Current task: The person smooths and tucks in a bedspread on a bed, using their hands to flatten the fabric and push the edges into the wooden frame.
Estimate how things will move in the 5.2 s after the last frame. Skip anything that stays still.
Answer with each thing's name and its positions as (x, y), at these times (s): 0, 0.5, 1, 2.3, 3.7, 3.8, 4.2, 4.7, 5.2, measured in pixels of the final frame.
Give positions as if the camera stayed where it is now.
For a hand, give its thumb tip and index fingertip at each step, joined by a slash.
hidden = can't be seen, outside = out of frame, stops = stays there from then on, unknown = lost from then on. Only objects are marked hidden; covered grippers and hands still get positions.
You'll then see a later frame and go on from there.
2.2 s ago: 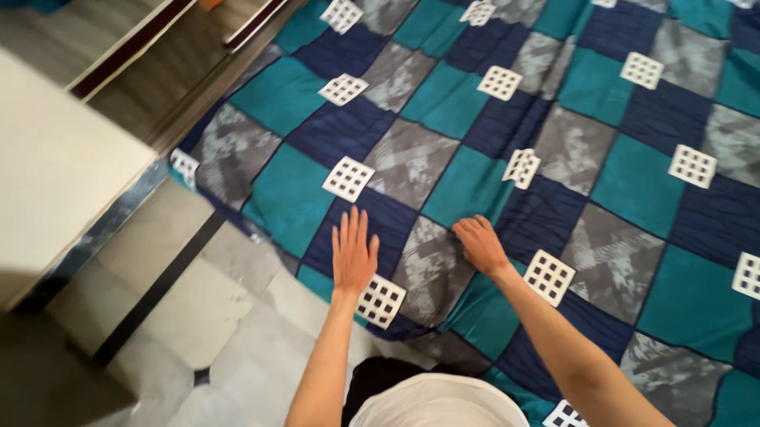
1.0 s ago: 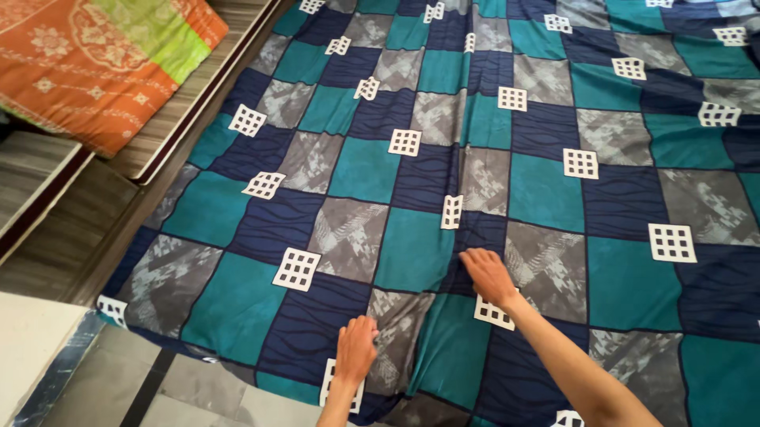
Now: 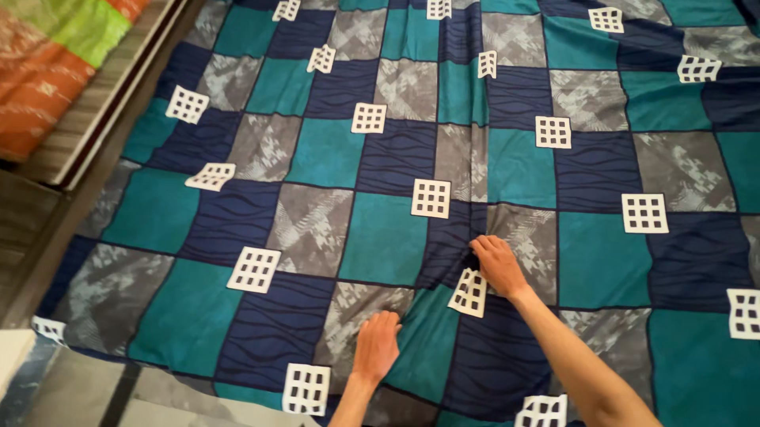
teal, navy and gray checkered bedspread: (427, 160) (410, 166) (400, 183) (409, 230) (418, 224) (427, 216) (430, 205) (425, 201) (432, 199)
left hand: (401, 326)/(396, 324) (401, 335)/(382, 316) (415, 348)/(406, 351) outside (368, 366)/(348, 342) (370, 350)/(353, 330) (383, 334)/(367, 312) (402, 323)/(387, 299) (400, 321)/(385, 297)
right hand: (479, 258)/(471, 244) (450, 289)/(452, 281) (451, 327)/(446, 322) (443, 421)/(426, 418) (497, 326)/(494, 301) (503, 320)/(500, 299) (563, 332)/(552, 309) (563, 297)/(574, 280) (595, 318)/(609, 303)

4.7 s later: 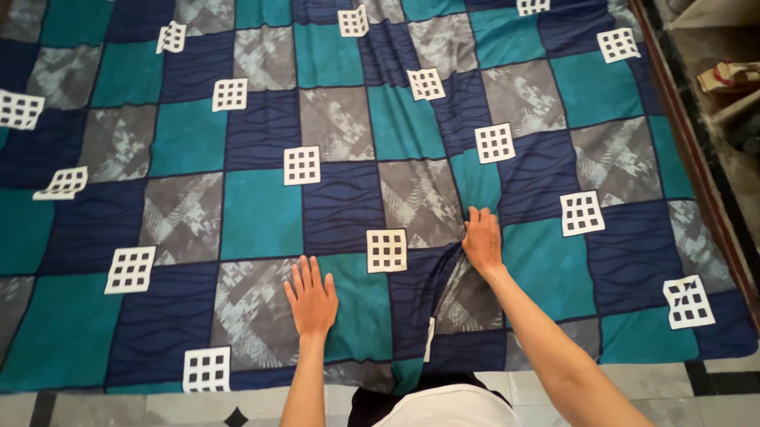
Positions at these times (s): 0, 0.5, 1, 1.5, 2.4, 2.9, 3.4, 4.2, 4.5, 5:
teal, navy and gray checkered bedspread: (332, 160) (339, 158) (339, 168) (336, 168) (335, 171) (325, 171) (325, 165) (325, 175) stops
left hand: (329, 278)/(311, 259) (328, 277)/(309, 258) (329, 275)/(312, 257) (329, 276)/(312, 258) (328, 276)/(312, 258) (335, 271)/(320, 252) (337, 267)/(327, 245) stops
right hand: (464, 225)/(471, 208) (490, 236)/(499, 221) (498, 250)/(506, 251) (469, 297)/(480, 296) (535, 323)/(514, 304) (441, 280)/(439, 264) (519, 235)/(539, 215) (454, 229)/(464, 210) (366, 261)/(367, 235) (367, 291)/(369, 260)

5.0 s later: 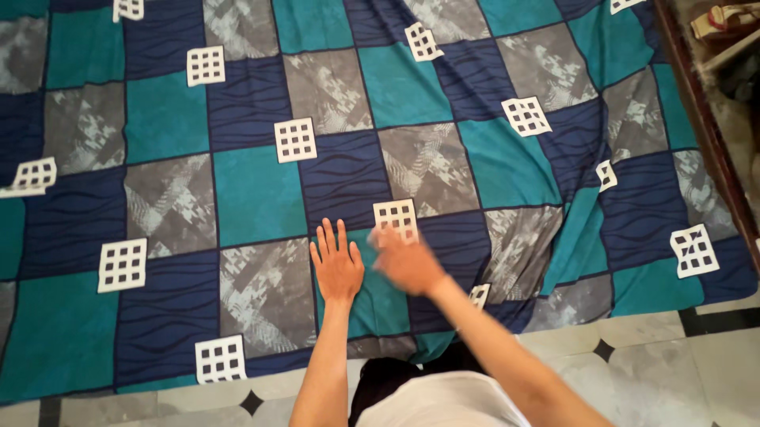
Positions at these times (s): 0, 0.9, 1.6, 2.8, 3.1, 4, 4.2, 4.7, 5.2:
teal, navy and gray checkered bedspread: (327, 148) (333, 88) (315, 74) (384, 156) (374, 160) (424, 143) (416, 153) (384, 177) (391, 184)
left hand: (352, 247)/(338, 224) (367, 251)/(344, 239) (373, 245)/(348, 233) (394, 254)/(362, 248) (401, 254)/(368, 245) (424, 263)/(398, 257) (422, 256)/(395, 256) (457, 248)/(428, 240) (453, 247)/(427, 238)
right hand: (381, 266)/(380, 233) (481, 199)/(491, 174) (450, 206)/(461, 180) (480, 325)/(465, 320) (488, 319)/(473, 317) (550, 288)/(532, 263) (550, 291)/(539, 282) (589, 294)/(576, 290) (583, 306)/(570, 304)

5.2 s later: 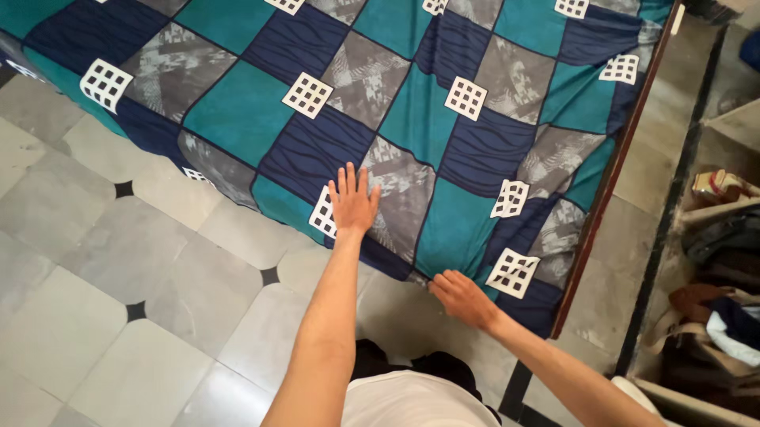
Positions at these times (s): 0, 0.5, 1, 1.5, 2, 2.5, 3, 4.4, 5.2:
teal, navy and gray checkered bedspread: (350, 83) (355, 85) (346, 85) (350, 80) (353, 81) (350, 76) (344, 76) (341, 47) (383, 35)
left hand: (377, 188)/(363, 168) (391, 217)/(379, 196) (389, 218)/(377, 195) (388, 217)/(376, 195) (387, 220)/(375, 197) (388, 222)/(375, 199) (409, 233)/(402, 211) (415, 227)/(396, 213) (433, 208)/(417, 181)
right hand: (440, 300)/(431, 289) (443, 274)/(443, 265) (473, 288)/(457, 272) (466, 321)/(456, 305) (471, 304)/(466, 289) (501, 281)/(494, 266) (521, 272)/(511, 258) (496, 221)/(512, 199) (473, 209)/(470, 179)

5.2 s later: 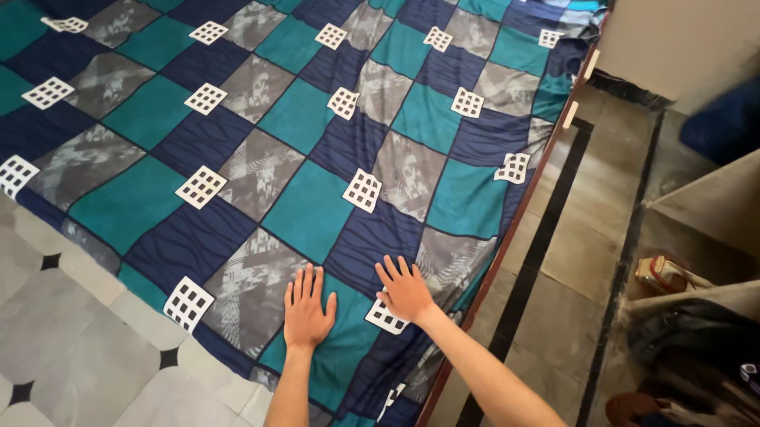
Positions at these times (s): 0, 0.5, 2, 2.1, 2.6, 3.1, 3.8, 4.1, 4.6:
teal, navy and gray checkered bedspread: (285, 136) (289, 123) (307, 83) (313, 79) (334, 78) (333, 74) (347, 57) (345, 50) (367, 32)
left hand: (331, 298)/(316, 270) (332, 292)/(318, 268) (396, 229)/(384, 218) (412, 208)/(404, 200) (457, 199)/(453, 197) (463, 156)/(451, 149) (508, 134)/(498, 136) (502, 134)/(498, 133) (501, 107)/(495, 102)
right hand: (378, 299)/(377, 267) (418, 275)/(415, 249) (463, 213)/(457, 211) (458, 188)/(448, 180) (485, 158)/(474, 151) (482, 143)/(465, 129) (515, 119)/(500, 103) (516, 104)/(510, 98) (518, 93)/(513, 89)

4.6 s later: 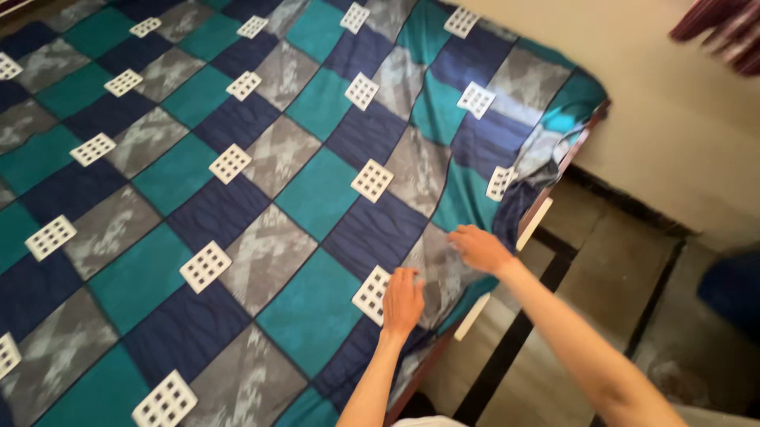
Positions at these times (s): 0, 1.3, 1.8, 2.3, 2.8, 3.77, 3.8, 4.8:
teal, navy and gray checkered bedspread: (237, 190) (233, 161) (227, 157) (222, 135) (218, 138) (217, 131) (216, 132) (202, 140)
left hand: (422, 283)/(416, 273) (431, 285)/(426, 288) (450, 242)/(448, 240) (432, 224)/(427, 230) (430, 195)/(428, 196) (452, 184)/(441, 181) (457, 189)/(444, 183) (469, 193)/(464, 195)
right hand: (458, 249)/(453, 243) (490, 231)/(479, 225) (487, 209)/(479, 200) (488, 173)/(475, 157) (453, 175)/(442, 172) (457, 164)/(450, 154) (458, 160)/(450, 148) (465, 152)/(460, 153)

